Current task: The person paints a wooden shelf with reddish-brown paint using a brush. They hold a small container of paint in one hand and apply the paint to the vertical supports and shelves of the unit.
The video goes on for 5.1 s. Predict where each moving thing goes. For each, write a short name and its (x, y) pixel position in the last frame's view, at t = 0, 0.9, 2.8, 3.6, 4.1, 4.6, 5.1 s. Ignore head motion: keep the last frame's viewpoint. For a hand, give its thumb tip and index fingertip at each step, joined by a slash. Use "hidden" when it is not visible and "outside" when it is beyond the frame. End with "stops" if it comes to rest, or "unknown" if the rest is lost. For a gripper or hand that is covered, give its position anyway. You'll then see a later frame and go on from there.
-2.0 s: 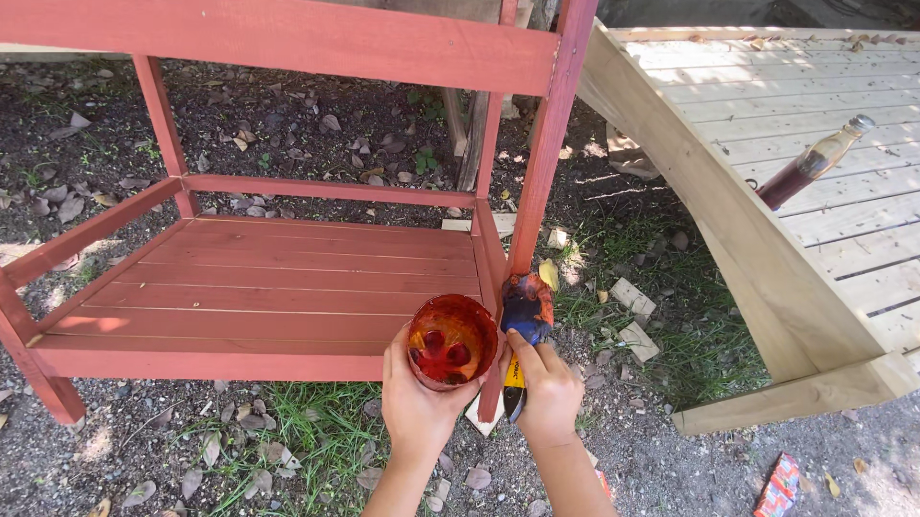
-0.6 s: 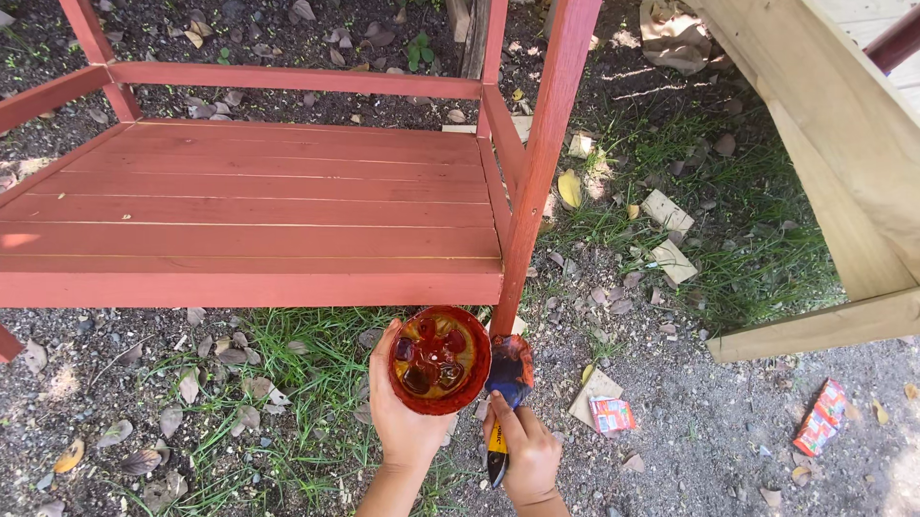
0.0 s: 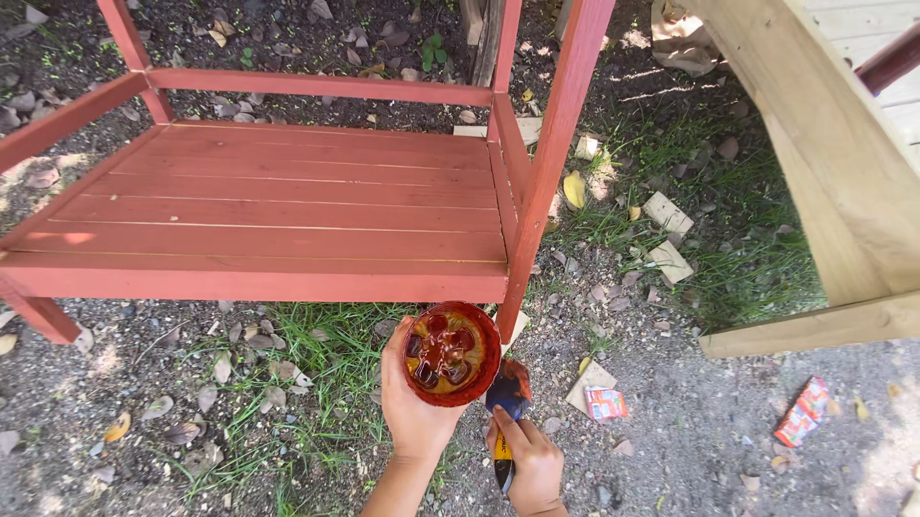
small plastic paint cup: (451, 355) (470, 231) hidden hidden outside hidden hidden
paintbrush with yellow and black handle: (506, 418) (583, 192) hidden outside outside hidden hidden
left hand: (480, 376)/(408, 325) (518, 265)/(399, 185) unknown
right hand: (497, 433)/(500, 408) (579, 224)/(577, 170) unknown

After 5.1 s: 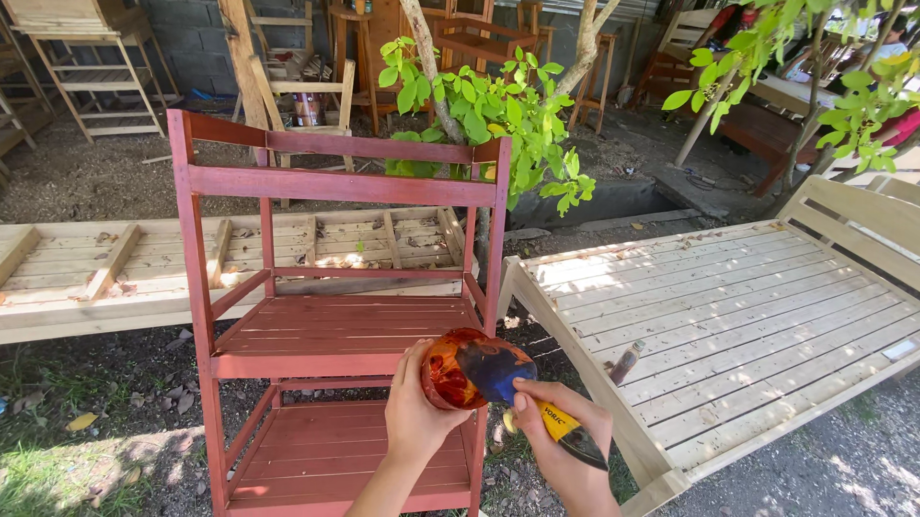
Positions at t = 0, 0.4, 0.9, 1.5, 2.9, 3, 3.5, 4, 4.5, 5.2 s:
small plastic paint cup: (454, 371) (475, 341) (478, 317) (464, 314) (451, 285) (451, 284) (445, 290) (445, 290) (444, 296) (445, 285)
paintbrush with yellow and black handle: (528, 396) (490, 346) (498, 313) (487, 319) (478, 301) (481, 299) (469, 296) (466, 299) (461, 302) (466, 272)
left hand: (475, 405)/(433, 341) (483, 361)/(449, 313) (487, 341)/(457, 293) (462, 339)/(447, 285) (453, 306)/(440, 261) (452, 304)/(438, 261) (448, 310)/(433, 266) (446, 308)/(433, 267) (445, 317)/(432, 273) (441, 308)/(429, 267)
right hand: (517, 397)/(517, 382) (476, 347)/(476, 335) (485, 314)/(486, 305) (479, 318)/(477, 314) (469, 298)/(480, 286) (469, 297)/(482, 287) (458, 296)/(464, 288) (451, 302)/(461, 291) (450, 309)/(456, 291) (459, 282)/(460, 260)

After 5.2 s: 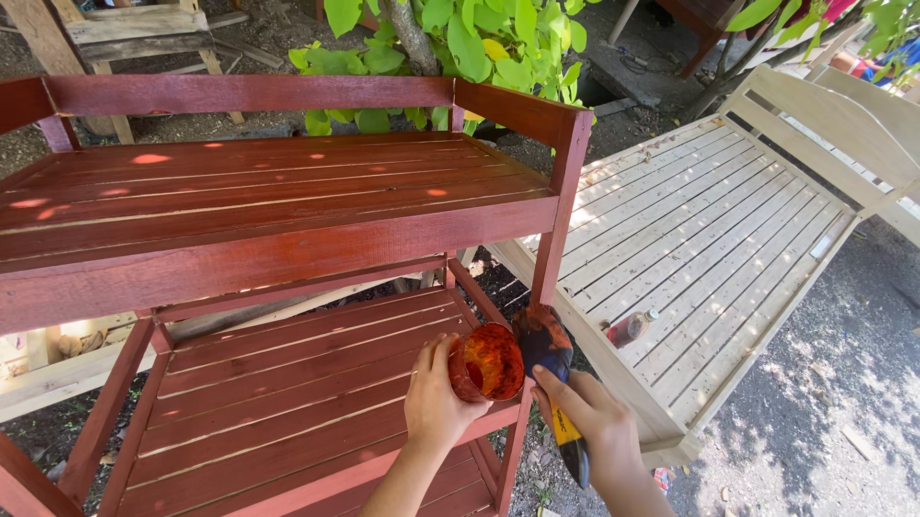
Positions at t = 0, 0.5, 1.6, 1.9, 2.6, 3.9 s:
small plastic paint cup: (486, 363) (469, 350) (481, 350) (483, 347) (470, 355) (468, 385)
paintbrush with yellow and black handle: (555, 388) (545, 310) (552, 291) (547, 314) (535, 338) (527, 382)
left hand: (487, 402)/(453, 336) (473, 389)/(434, 321) (483, 385)/(445, 320) (487, 383)/(446, 317) (477, 391)/(434, 327) (477, 423)/(435, 361)
right hand: (543, 403)/(540, 369) (544, 325)/(527, 296) (540, 293)/(539, 273) (537, 319)/(535, 299) (528, 353)/(526, 329) (520, 387)/(518, 369)

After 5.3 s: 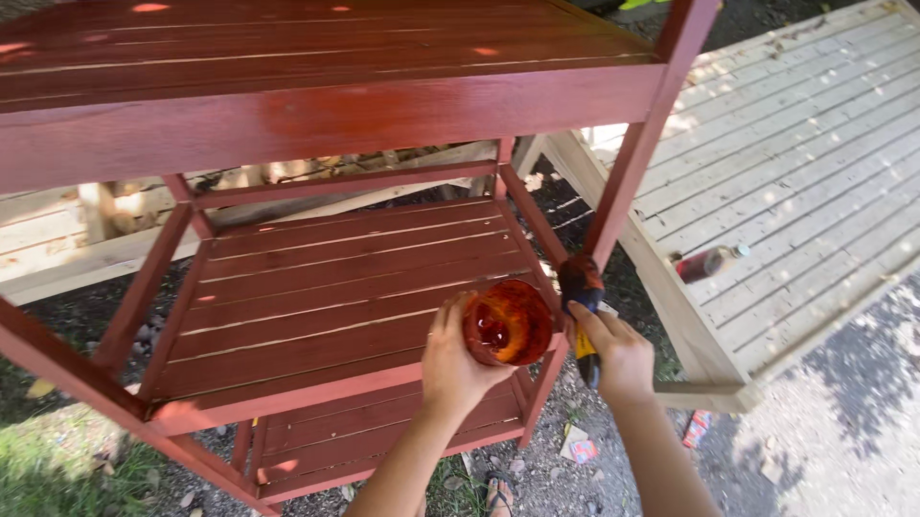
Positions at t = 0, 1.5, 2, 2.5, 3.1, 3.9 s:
small plastic paint cup: (507, 325) (503, 326) (493, 320) (501, 322) (512, 295) (508, 286)
paintbrush with yellow and black handle: (584, 316) (552, 349) (552, 335) (556, 343) (584, 283) (590, 269)
left hand: (516, 367)/(468, 295) (509, 364)/(472, 296) (501, 360)/(464, 293) (508, 363)/(470, 297) (524, 336)/(477, 268) (520, 329)/(469, 259)
right hand: (580, 334)/(575, 303) (559, 377)/(555, 370) (558, 369)/(554, 354) (566, 376)/(560, 364) (595, 315)/(586, 303) (601, 316)/(591, 296)

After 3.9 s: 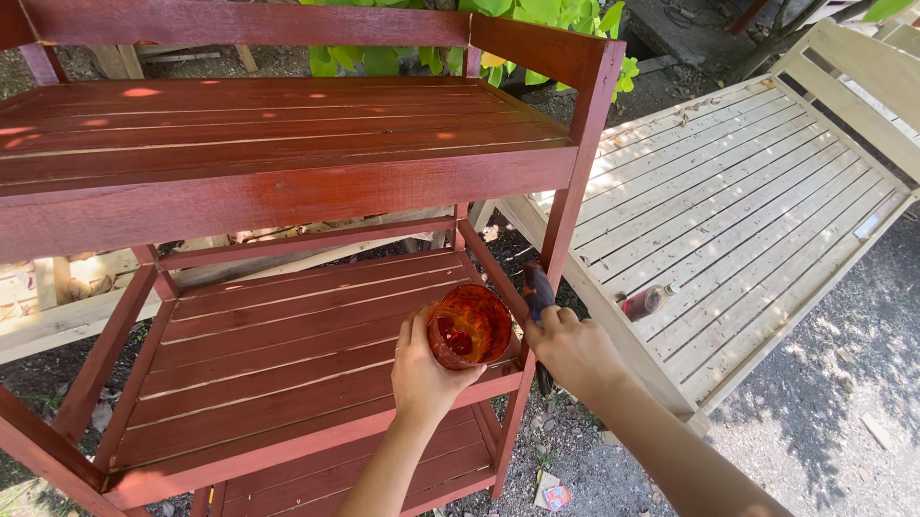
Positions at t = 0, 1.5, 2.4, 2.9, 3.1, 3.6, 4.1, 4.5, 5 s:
small plastic paint cup: (469, 327) (473, 314) (474, 317) (482, 320) (485, 321) (487, 328) (480, 335) (466, 342) (467, 357)
paintbrush with yellow and black handle: (540, 309) (548, 232) (558, 237) (585, 276) (592, 260) (560, 317) (528, 399) (526, 421) (503, 373)
left hand: (482, 367)/(433, 305) (486, 357)/(438, 289) (485, 362)/(442, 285) (491, 364)/(448, 286) (494, 366)/(449, 288) (495, 372)/(454, 294) (488, 376)/(446, 307) (479, 378)/(439, 320) (478, 393)/(442, 332)
right hand: (553, 351)/(543, 333) (568, 276)/(571, 264) (546, 247)/(550, 224) (571, 280)/(577, 255) (574, 263)/(582, 238) (560, 340)/(550, 300) (530, 422)/(521, 388) (526, 442)/(519, 407) (510, 403)/(500, 380)

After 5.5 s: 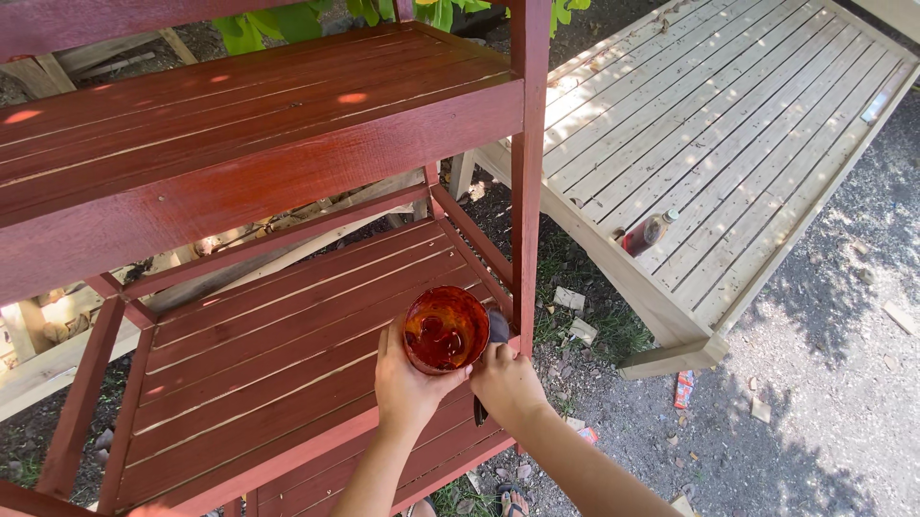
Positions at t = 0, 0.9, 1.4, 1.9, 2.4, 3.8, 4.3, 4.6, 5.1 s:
small plastic paint cup: (446, 330) (443, 327) (451, 341) (488, 387) (533, 429) outside outside outside outside
paintbrush with yellow and black handle: (492, 349) (492, 345) (518, 338) (614, 336) (678, 388) outside outside (251, 480) (159, 498)
left hand: (468, 366)/(417, 316) (468, 362)/(413, 310) (486, 377)/(417, 327) (536, 420)/(440, 386) (586, 465)/(475, 430) outside outside outside outside
right hand: (497, 382)/(497, 374) (499, 376)/(501, 365) (535, 376)/(521, 351) (604, 343)/(596, 321) (668, 392)/(646, 366) outside outside/(365, 516) (229, 493)/(240, 456) (144, 507)/(153, 474)

